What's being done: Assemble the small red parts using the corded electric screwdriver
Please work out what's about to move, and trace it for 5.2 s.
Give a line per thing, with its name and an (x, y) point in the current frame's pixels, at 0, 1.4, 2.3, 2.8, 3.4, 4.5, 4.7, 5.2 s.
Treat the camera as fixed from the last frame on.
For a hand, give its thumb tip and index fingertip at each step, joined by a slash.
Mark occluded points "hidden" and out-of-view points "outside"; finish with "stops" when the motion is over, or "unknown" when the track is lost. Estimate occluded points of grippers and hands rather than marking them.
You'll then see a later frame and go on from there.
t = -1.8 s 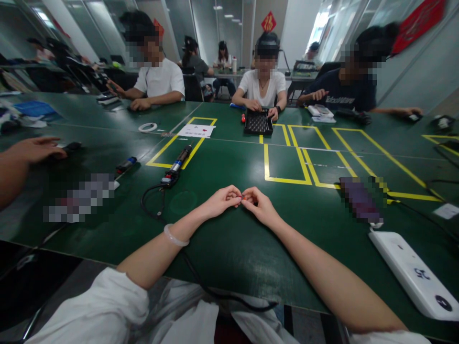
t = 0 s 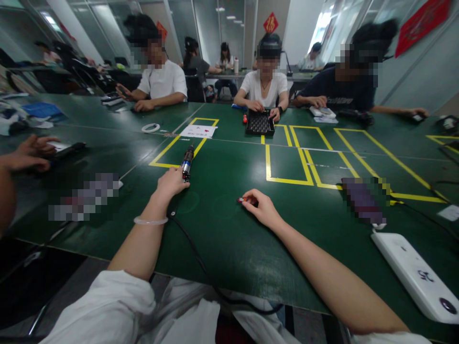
black and blue corded electric screwdriver: (186, 166) (247, 182) (210, 172) (181, 161) (179, 164) stops
small red and silver part: (240, 201) (242, 200) hidden hidden (214, 185) (243, 200) stops
left hand: (189, 183)/(183, 173) (244, 205)/(243, 185) (207, 188)/(203, 172) (179, 177)/(172, 165) (217, 178)/(216, 178) (243, 203)/(242, 200) stops

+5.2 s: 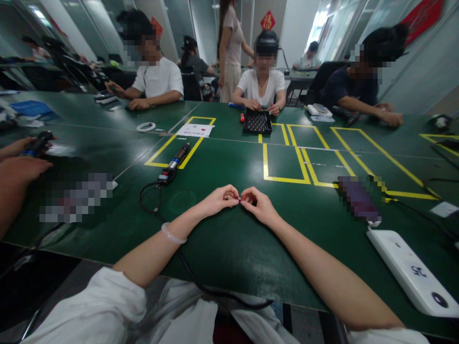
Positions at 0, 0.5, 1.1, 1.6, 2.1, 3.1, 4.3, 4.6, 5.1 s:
black and blue corded electric screwdriver: (174, 164) (174, 164) (176, 162) (196, 167) (236, 180) (240, 182) (194, 163) (181, 161) (179, 162)
left hand: (240, 203)/(238, 198) (237, 196)/(236, 194) (177, 179)/(170, 170) (201, 185)/(195, 171) (234, 203)/(234, 182) (238, 203)/(238, 183) (193, 178)/(187, 165) (181, 176)/(173, 164) (179, 174)/(174, 174)

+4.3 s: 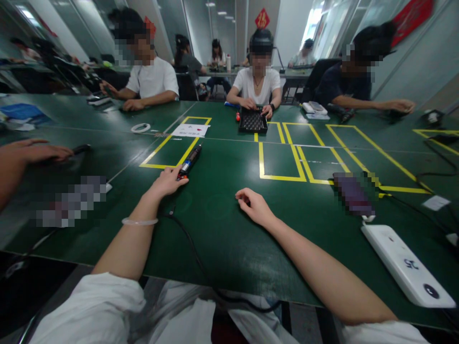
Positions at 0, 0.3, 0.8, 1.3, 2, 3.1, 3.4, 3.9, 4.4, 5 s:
black and blue corded electric screwdriver: (189, 163) (175, 162) (173, 163) (174, 163) (174, 163) (174, 163) (174, 163) (181, 165) (224, 177) (233, 182)
small red and silver part: hidden hidden hidden (225, 195) (236, 198) stops
left hand: (188, 179)/(182, 166) (176, 177)/(168, 165) (173, 175)/(168, 175) (228, 187)/(233, 185) (238, 199)/(237, 198) (192, 173)/(184, 164) (179, 176)/(169, 170) (187, 183)/(181, 173) (226, 200)/(224, 182) (234, 206)/(234, 185)

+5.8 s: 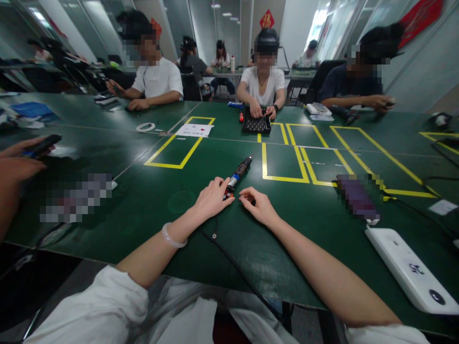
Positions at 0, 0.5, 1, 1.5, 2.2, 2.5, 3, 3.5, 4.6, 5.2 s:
black and blue corded electric screwdriver: (236, 178) (193, 163) (187, 162) (186, 165) (186, 165) (186, 165) (186, 165) (185, 165) (223, 174) (240, 184)
small red and silver part: hidden hidden hidden (227, 196) (236, 200) stops
left hand: (233, 197)/(231, 180) (192, 179)/(187, 167) (185, 175)/(179, 173) (229, 191)/(233, 191) (237, 199)/(236, 200) (238, 202)/(237, 199) (237, 202)/(236, 198) (188, 178)/(178, 166) (222, 196)/(220, 180) (234, 208)/(238, 188)

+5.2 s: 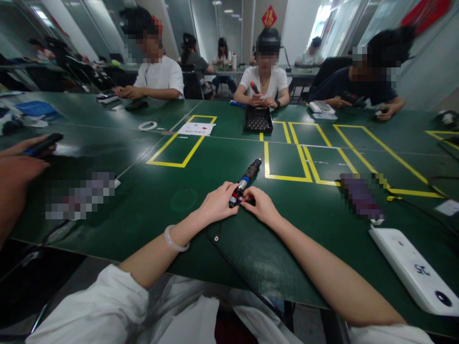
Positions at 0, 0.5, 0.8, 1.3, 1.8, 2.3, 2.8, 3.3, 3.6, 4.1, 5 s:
black and blue corded electric screwdriver: (244, 183) (245, 181) (245, 179) (212, 163) (180, 160) stops
left hand: (237, 206)/(241, 187) (243, 204)/(241, 185) (242, 199)/(240, 182) (211, 178)/(205, 166) (182, 173)/(174, 162) (189, 170)/(188, 169) (241, 199)/(249, 188) (241, 197)/(242, 199) (242, 200)/(241, 197) (241, 200)/(240, 197) (185, 177)/(178, 167)

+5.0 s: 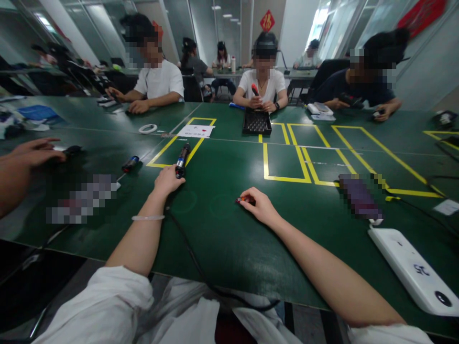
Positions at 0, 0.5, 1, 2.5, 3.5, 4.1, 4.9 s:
black and blue corded electric screwdriver: (181, 161) (214, 170) (243, 183) (198, 164) (180, 167) stops
small red and silver part: (238, 201) (238, 200) (241, 199) hidden (220, 193) (240, 201) (240, 199)
left hand: (185, 179)/(178, 169) (216, 191)/(213, 174) (237, 207)/(242, 186) (196, 180)/(190, 168) (224, 186)/(227, 186) (241, 199)/(239, 202) (239, 201)/(239, 197)

